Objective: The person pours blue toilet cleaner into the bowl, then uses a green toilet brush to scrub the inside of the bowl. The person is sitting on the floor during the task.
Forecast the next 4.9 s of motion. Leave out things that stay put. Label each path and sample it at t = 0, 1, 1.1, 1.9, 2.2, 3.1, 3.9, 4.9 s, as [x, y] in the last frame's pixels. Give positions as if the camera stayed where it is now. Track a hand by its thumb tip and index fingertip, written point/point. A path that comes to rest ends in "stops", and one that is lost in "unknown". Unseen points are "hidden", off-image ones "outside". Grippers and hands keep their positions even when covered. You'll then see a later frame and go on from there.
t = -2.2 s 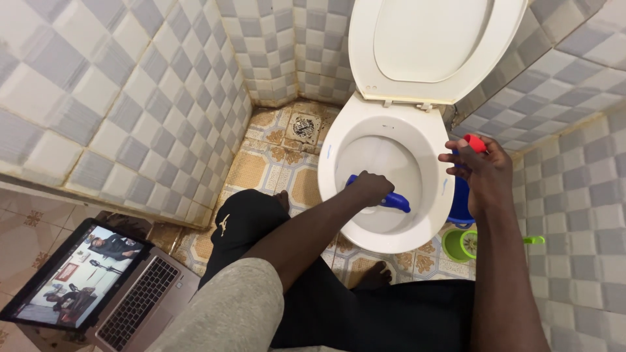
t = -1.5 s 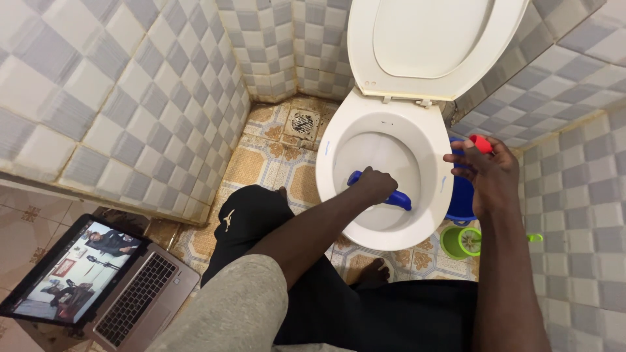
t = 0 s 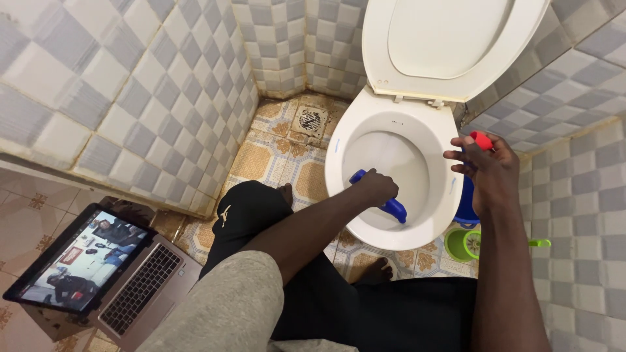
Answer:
blue toilet cleaner bottle: [383, 198] [391, 184] [396, 171] [396, 166] [383, 182] [402, 184] [405, 183] [401, 179]
red bottle cap: [481, 141] [483, 142] [483, 138] [454, 145] [443, 160] [445, 179] [442, 169] [435, 174]
left hand: [381, 198]/[383, 200] [383, 191]/[388, 179] [384, 183]/[387, 167] [402, 182]/[403, 146] [386, 203]/[391, 169] [402, 202]/[404, 174] [404, 202]/[406, 177] [398, 201]/[399, 174]
right hand: [468, 140]/[473, 133] [470, 141]/[476, 135] [469, 140]/[476, 131] [457, 157]/[464, 131] [440, 173]/[449, 149] [439, 185]/[455, 158] [463, 174]/[458, 170] [432, 190]/[445, 162]

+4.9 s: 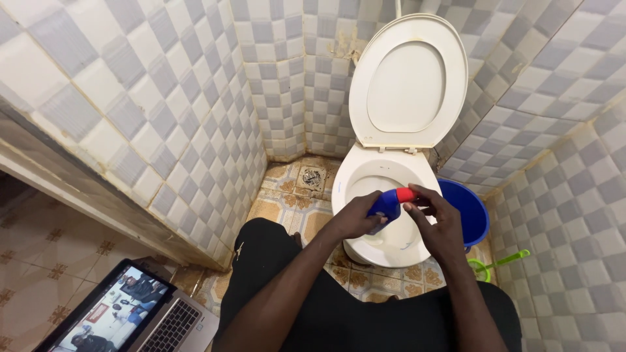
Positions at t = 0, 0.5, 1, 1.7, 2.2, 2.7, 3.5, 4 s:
blue toilet cleaner bottle: [385, 205] [389, 195] [455, 60] outside hidden outside outside outside
red bottle cap: [405, 195] [412, 183] [486, 1] outside hidden hidden outside outside
left hand: [385, 221]/[384, 202] [392, 209]/[390, 187] [471, 70]/[460, 57] outside unknown
right hand: [405, 206]/[411, 186] [415, 187]/[418, 175] [435, 117]/[479, 56] outside outside outside outside outside

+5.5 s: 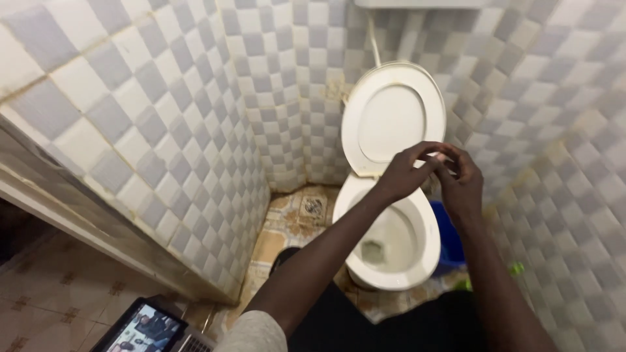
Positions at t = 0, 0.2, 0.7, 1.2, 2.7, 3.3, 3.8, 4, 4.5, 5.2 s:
green toilet brush: [509, 272] [509, 272] [509, 272] [491, 278] [570, 237] [498, 239] [501, 236] [508, 238] [529, 213] [482, 233]
left hand: [442, 159]/[443, 148] [438, 202]/[435, 184] [455, 233]/[454, 210] [464, 236]/[459, 214] [470, 236]/[469, 215] [458, 231]/[456, 210] [445, 225]/[440, 202] [447, 225]/[443, 203] [430, 215]/[431, 201] [389, 202]/[393, 200]
right hand: [433, 161]/[443, 146] [453, 212]/[463, 204] [548, 256]/[558, 260] [490, 277]/[492, 276] [589, 239]/[583, 242] [504, 231]/[502, 231] [504, 231]/[506, 229] [511, 234]/[512, 232] [566, 216]/[561, 219] [533, 204]/[514, 206]

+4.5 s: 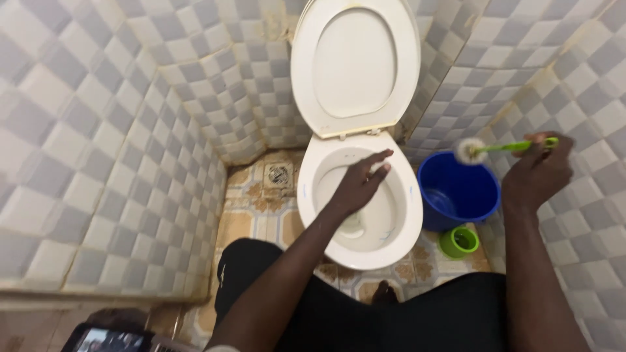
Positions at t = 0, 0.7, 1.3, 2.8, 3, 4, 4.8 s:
green toilet brush: [504, 149] [433, 194] [348, 232] [302, 206] [303, 198] [306, 219] [318, 275]
left hand: [389, 166]/[389, 149] [336, 160]/[343, 156] [401, 220]/[412, 190] [267, 151]/[272, 145] [266, 149]/[271, 144] [263, 146]/[270, 140] [277, 149]/[284, 147]
right hand: [540, 140]/[534, 145] [505, 133]/[483, 139] [429, 244]/[418, 220] [369, 217]/[354, 199] [364, 207]/[351, 191] [371, 229]/[358, 213] [398, 283]/[382, 260]

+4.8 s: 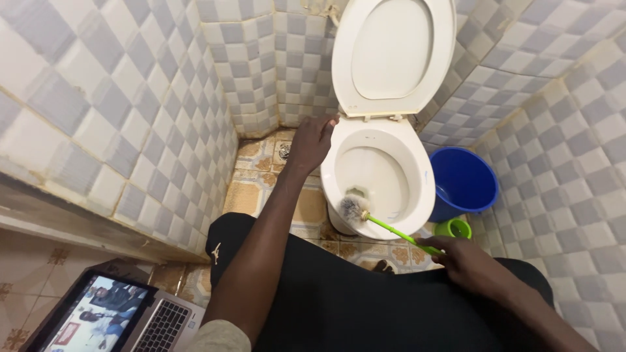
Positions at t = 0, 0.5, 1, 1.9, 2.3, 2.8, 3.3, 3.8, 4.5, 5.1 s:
green toilet brush: [393, 231] [459, 220] [464, 209] [437, 163] [454, 212] [456, 193] [414, 216] [401, 190] [373, 173] [377, 174]
left hand: [333, 120]/[337, 120] [345, 126]/[348, 124] [401, 173]/[409, 150] [377, 150]/[379, 128] [377, 153]/[379, 130] [379, 157]/[383, 135] [381, 159]/[385, 142] [365, 150]/[369, 133] [365, 153]/[370, 138] [354, 145]/[360, 132]
right hand: [433, 259]/[417, 238] [513, 255]/[487, 230] [513, 250]/[488, 222] [457, 190]/[452, 176] [499, 242]/[484, 223] [503, 214]/[488, 202] [448, 234]/[442, 224] [424, 199]/[416, 192] [372, 159]/[377, 166] [381, 144]/[379, 169]

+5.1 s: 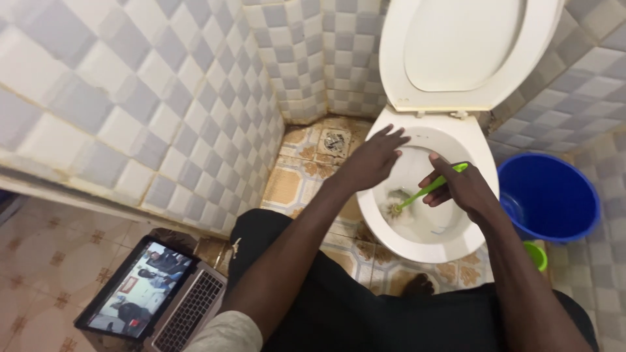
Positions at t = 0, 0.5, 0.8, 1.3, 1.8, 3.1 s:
green toilet brush: [423, 191] [421, 178] [431, 172] [431, 196] [462, 206] [435, 205]
right hand: [433, 156]/[426, 184] [437, 155]/[419, 172] [453, 153]/[438, 173] [441, 156]/[436, 189] [479, 170]/[479, 194] [446, 175]/[446, 198]

